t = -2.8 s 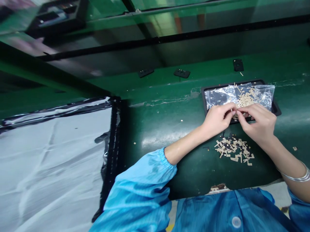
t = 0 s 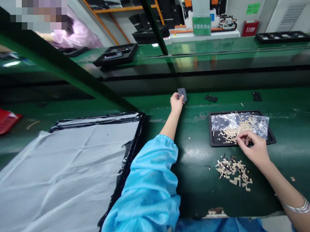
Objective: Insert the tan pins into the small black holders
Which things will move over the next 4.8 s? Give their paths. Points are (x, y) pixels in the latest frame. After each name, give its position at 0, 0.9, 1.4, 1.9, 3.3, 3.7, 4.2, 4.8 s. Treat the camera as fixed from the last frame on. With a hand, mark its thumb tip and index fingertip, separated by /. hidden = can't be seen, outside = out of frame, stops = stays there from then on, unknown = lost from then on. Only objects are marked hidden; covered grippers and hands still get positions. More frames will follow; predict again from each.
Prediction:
small black plastic holder: (182, 94) (233, 134) (232, 135) (232, 135) (233, 135) (234, 136) (238, 133) (237, 133)
thin tan-backed pin strip: (237, 135) (244, 131) (242, 132) (242, 131) (242, 129) (242, 132) hidden hidden
left hand: (183, 95)/(183, 95) (238, 139)/(232, 130) (237, 139)/(232, 133) (237, 139)/(232, 133) (240, 139)/(231, 130) (241, 139)/(232, 130) (243, 142)/(235, 128) (242, 142)/(237, 127)
right hand: (238, 138)/(238, 141) (242, 135)/(244, 135) (242, 136)/(243, 136) (240, 134)/(242, 135) (244, 129)/(243, 131) (240, 134)/(243, 133) (242, 134)/(246, 134) (241, 135)/(243, 135)

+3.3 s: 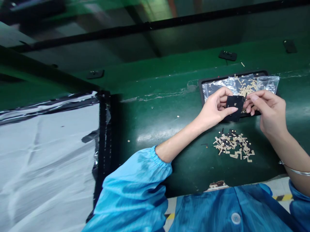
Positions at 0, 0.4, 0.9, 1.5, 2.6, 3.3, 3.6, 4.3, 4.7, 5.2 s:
small black plastic holder: (235, 106) (236, 107) (242, 102) (240, 103) (239, 103) (226, 78) (189, 60) (194, 61) stops
left hand: (243, 110)/(231, 100) (245, 111)/(232, 100) (247, 114)/(237, 97) (245, 115)/(239, 95) (244, 111)/(242, 95) (220, 76)/(221, 87) (187, 51)/(183, 55) (169, 53)/(174, 53) (239, 84)/(242, 95) (248, 93)/(240, 100)
right hand: (249, 97)/(247, 99) (244, 104)/(246, 102) (247, 103)/(252, 104) (244, 105)/(248, 105) (250, 100)/(250, 107) (233, 115)/(233, 117) (218, 138)/(217, 140) (207, 144)/(203, 147) (245, 89)/(249, 88) (243, 96)/(245, 91)

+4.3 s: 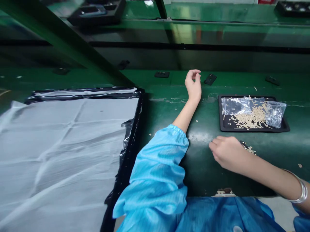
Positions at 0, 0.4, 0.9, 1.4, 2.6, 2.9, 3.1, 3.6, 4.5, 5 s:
thin tan-backed pin strip: hidden (258, 109) (255, 111) (256, 111) (253, 110) (252, 112) (253, 113) (255, 110) (254, 117) (254, 117)
left hand: (199, 71)/(202, 72) (254, 104)/(255, 112) (262, 111)/(253, 116) (261, 113)/(255, 116) (251, 111)/(251, 114) (250, 114)/(252, 118) (251, 115)/(252, 118) (256, 108)/(248, 114) (257, 107)/(251, 114) (183, 71)/(183, 69)
right hand: (219, 149)/(215, 152) (258, 108)/(261, 108) (255, 113)/(257, 110) (256, 112)/(257, 113) (258, 113)/(255, 112) (254, 115)/(252, 116) (255, 115)/(253, 117) (259, 112)/(255, 113) (255, 120)/(255, 120) (255, 119)/(257, 119)

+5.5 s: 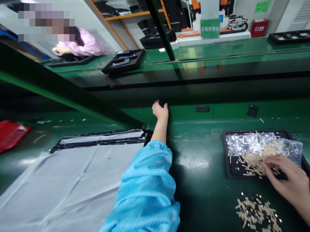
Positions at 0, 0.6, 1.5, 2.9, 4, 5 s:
small black plastic holder: (162, 103) (172, 105) (289, 188) (270, 179) stops
thin tan-backed pin strip: (263, 161) (254, 166) (283, 160) (268, 158) stops
left hand: (165, 104)/(160, 101) (173, 103)/(173, 102) (271, 175)/(260, 163) (264, 166)/(257, 160) (266, 167)/(257, 160) (270, 169)/(257, 157)
right hand: (263, 166)/(264, 168) (257, 168)/(256, 171) (281, 165)/(284, 168) (269, 161)/(271, 165) (267, 159)/(270, 161) (267, 162)/(271, 160)

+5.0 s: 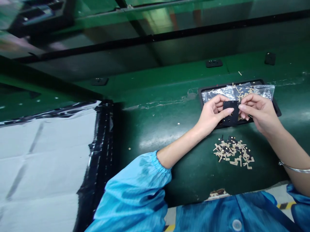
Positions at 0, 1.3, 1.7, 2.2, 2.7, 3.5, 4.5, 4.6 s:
small black plastic holder: (231, 112) (232, 108) (230, 109) (231, 108) (195, 72) (193, 66) stops
left hand: (238, 111)/(229, 105) (239, 117)/(237, 99) (234, 116)/(238, 100) (237, 115)/(237, 98) (196, 70)/(201, 77) (201, 71)/(202, 69) (234, 109)/(234, 113) (233, 109)/(233, 112)
right hand: (237, 107)/(242, 106) (239, 112)/(244, 113) (239, 112)/(242, 114) (234, 113)/(240, 110) (228, 130)/(227, 134) (227, 125)/(227, 127) (236, 107)/(237, 107) (236, 107)/(236, 108)

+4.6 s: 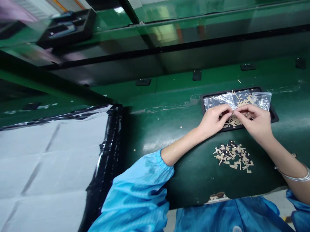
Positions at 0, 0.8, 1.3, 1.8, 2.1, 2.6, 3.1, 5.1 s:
left hand: (232, 114)/(233, 117) (231, 115)/(233, 118) (233, 115)/(233, 119) (233, 113)/(232, 117) (232, 115)/(233, 118) (233, 115)/(232, 119) (231, 113)/(224, 117) unknown

